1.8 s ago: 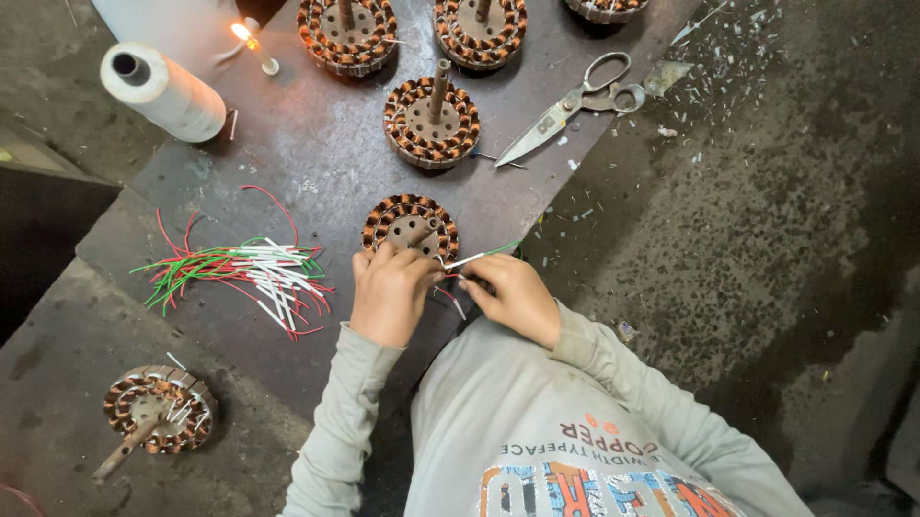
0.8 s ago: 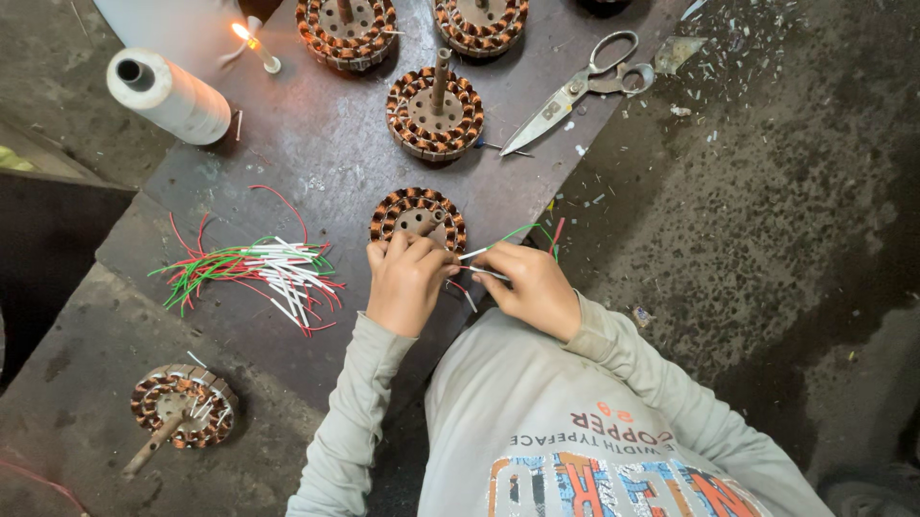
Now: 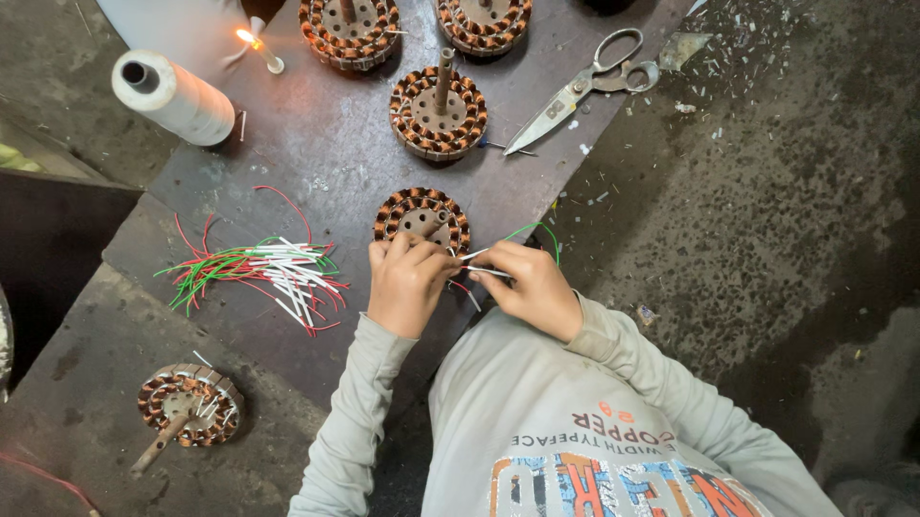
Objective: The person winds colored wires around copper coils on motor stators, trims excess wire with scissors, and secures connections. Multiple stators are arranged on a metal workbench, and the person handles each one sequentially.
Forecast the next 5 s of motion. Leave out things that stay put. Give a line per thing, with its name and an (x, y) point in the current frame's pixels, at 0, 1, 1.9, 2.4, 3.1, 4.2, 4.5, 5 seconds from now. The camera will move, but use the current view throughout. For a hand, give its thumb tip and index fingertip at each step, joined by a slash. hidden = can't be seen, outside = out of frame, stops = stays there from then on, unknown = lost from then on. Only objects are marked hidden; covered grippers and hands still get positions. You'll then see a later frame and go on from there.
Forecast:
left hand: (456, 269)/(455, 263) (456, 269)/(452, 259) (436, 301)/(442, 276) (445, 297)/(451, 281) (449, 308)/(449, 296) (455, 307)/(459, 300) (458, 308)/(459, 301) (447, 299)/(451, 283)
right hand: (475, 277)/(476, 264) (473, 272)/(478, 265) (483, 291)/(496, 271) (488, 307)/(504, 277) (475, 315)/(481, 306) (486, 313)/(488, 298) (480, 311)/(480, 299) (484, 307)/(489, 290)

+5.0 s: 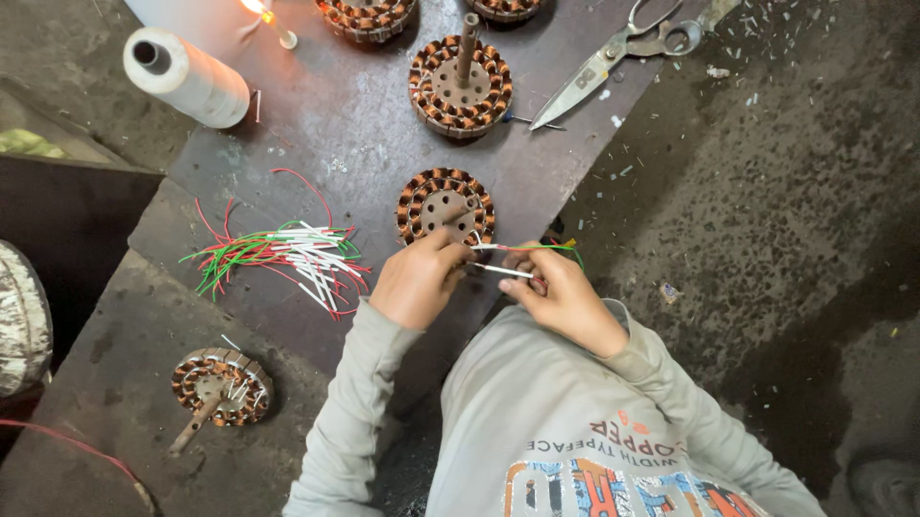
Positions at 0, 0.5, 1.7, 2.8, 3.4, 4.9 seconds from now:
copper-wound stator with red and green lead wires: (446, 213) (438, 222) (442, 218) (426, 213) (424, 212) (433, 214)
left hand: (464, 274)/(468, 258) (439, 273)/(419, 240) (440, 272)/(391, 235) (446, 298)/(445, 277) (447, 293)/(444, 272) (446, 296)/(444, 282)
right hand: (502, 282)/(506, 264) (494, 275)/(503, 267) (497, 334)/(465, 311) (488, 322)/(479, 301) (485, 325)/(473, 307) (479, 280)/(467, 265)

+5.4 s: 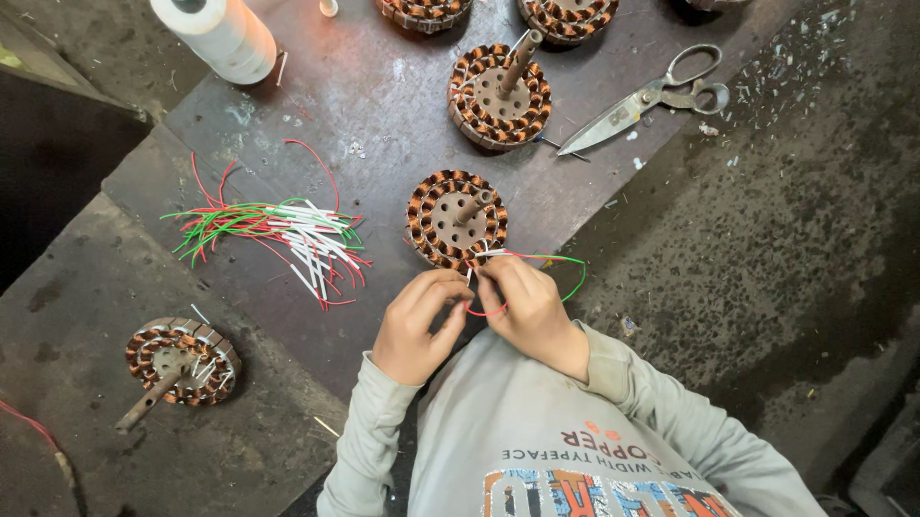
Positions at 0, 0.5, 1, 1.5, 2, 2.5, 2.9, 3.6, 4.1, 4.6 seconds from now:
copper-wound stator with red and green lead wires: (457, 220) (455, 220) (459, 218) (460, 217) (457, 218) (459, 221) (446, 223) (466, 184) (459, 179) (448, 185)
left hand: (459, 306)/(462, 291) (459, 307)/(461, 292) (445, 261)/(405, 226) (452, 265)/(408, 229) (451, 252)/(444, 232) (457, 239)/(452, 228) (465, 224)/(460, 214) (500, 237)/(481, 237) (471, 230)/(463, 238) (461, 230)/(455, 241)
right hand: (482, 279)/(487, 270) (481, 287)/(486, 277) (481, 279)/(481, 269) (488, 281)/(487, 267) (488, 294)/(483, 277) (517, 294)/(503, 272) (468, 225)/(457, 209) (502, 162)/(501, 166) (529, 120)/(520, 134) (527, 115)/(518, 129)

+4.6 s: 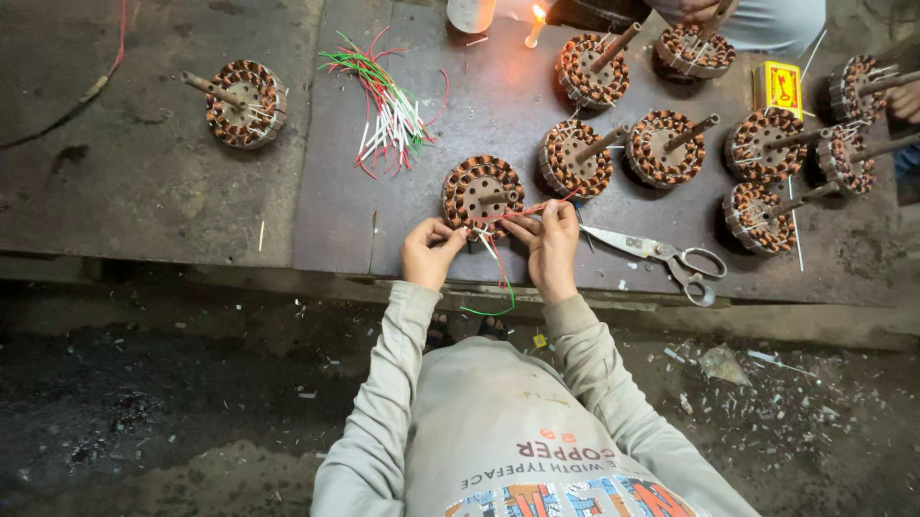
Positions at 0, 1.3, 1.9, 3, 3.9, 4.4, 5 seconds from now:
copper-wound stator with red and green lead wires: (482, 197) (483, 192) (485, 196) (510, 193) (491, 194) stops
left hand: (463, 232)/(453, 236) (465, 228)/(460, 232) (465, 231)/(455, 238) (472, 231)/(468, 223) (463, 222)/(452, 221) (465, 218)/(446, 217) (465, 214)/(449, 208)
right hand: (555, 200)/(545, 206) (566, 188)/(555, 195) (527, 198)/(526, 204) (513, 223)/(526, 204) (497, 233)/(511, 224) (501, 225)/(511, 215) (526, 208)/(534, 219)

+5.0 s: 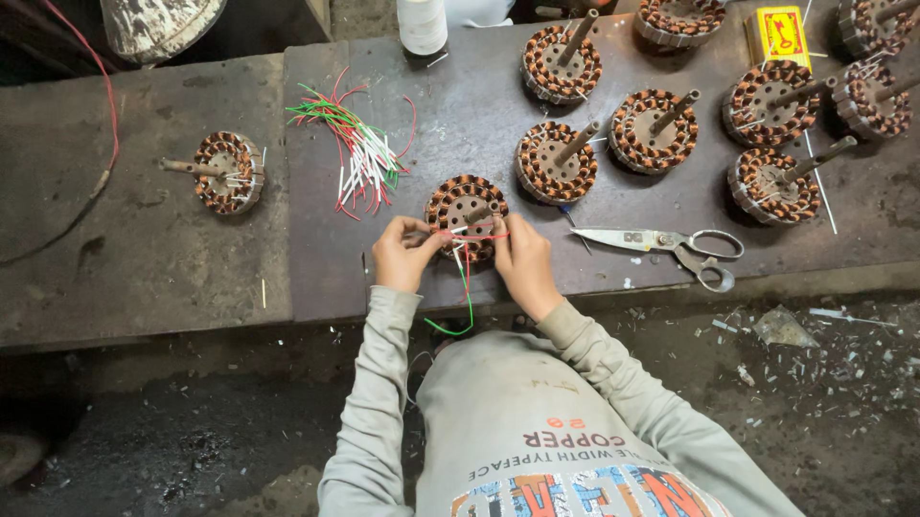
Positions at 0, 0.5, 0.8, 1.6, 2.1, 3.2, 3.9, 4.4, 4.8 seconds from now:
copper-wound stator with red and green lead wires: (466, 217) (468, 218) (466, 218) (458, 207) (458, 207) (410, 216) (399, 208) (400, 205) (395, 213)
left hand: (441, 236)/(426, 233) (442, 236)/(426, 224) (443, 242)/(420, 218) (448, 268)/(433, 244) (455, 280)/(458, 257) (414, 256)/(422, 254) (380, 238)/(390, 213) (375, 241)/(391, 207) (253, 177)/(247, 146)
right hand: (495, 223)/(506, 233) (501, 215)/(510, 226) (498, 277)/(496, 257) (503, 316)/(479, 299) (470, 275)/(471, 267) (372, 297)/(372, 304) (376, 255)/(382, 263) (383, 246)/(388, 256) (389, 248)/(392, 259)

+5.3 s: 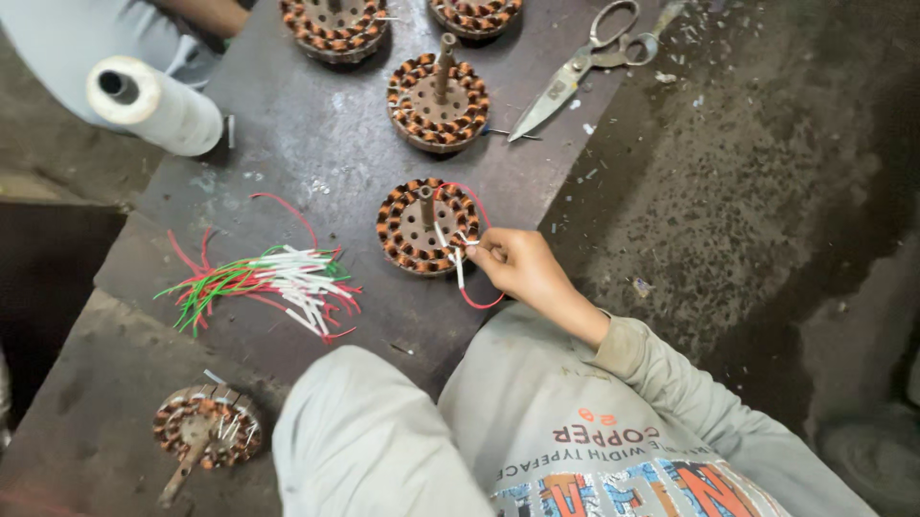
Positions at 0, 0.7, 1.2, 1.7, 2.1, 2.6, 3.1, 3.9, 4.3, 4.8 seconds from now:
copper-wound stator with red and green lead wires: (427, 225) (432, 223) (431, 208) (433, 194) (433, 181) (429, 186) (434, 187) (435, 185) (438, 178) (445, 188)
right hand: (471, 250)/(483, 257) (479, 257)/(490, 242) (489, 242)/(497, 227) (507, 216)/(494, 197) (493, 197)/(476, 194) (476, 171)/(478, 170) (474, 141)/(473, 148) (510, 164)/(501, 135) (512, 175)/(504, 165) (356, 84)/(363, 62)

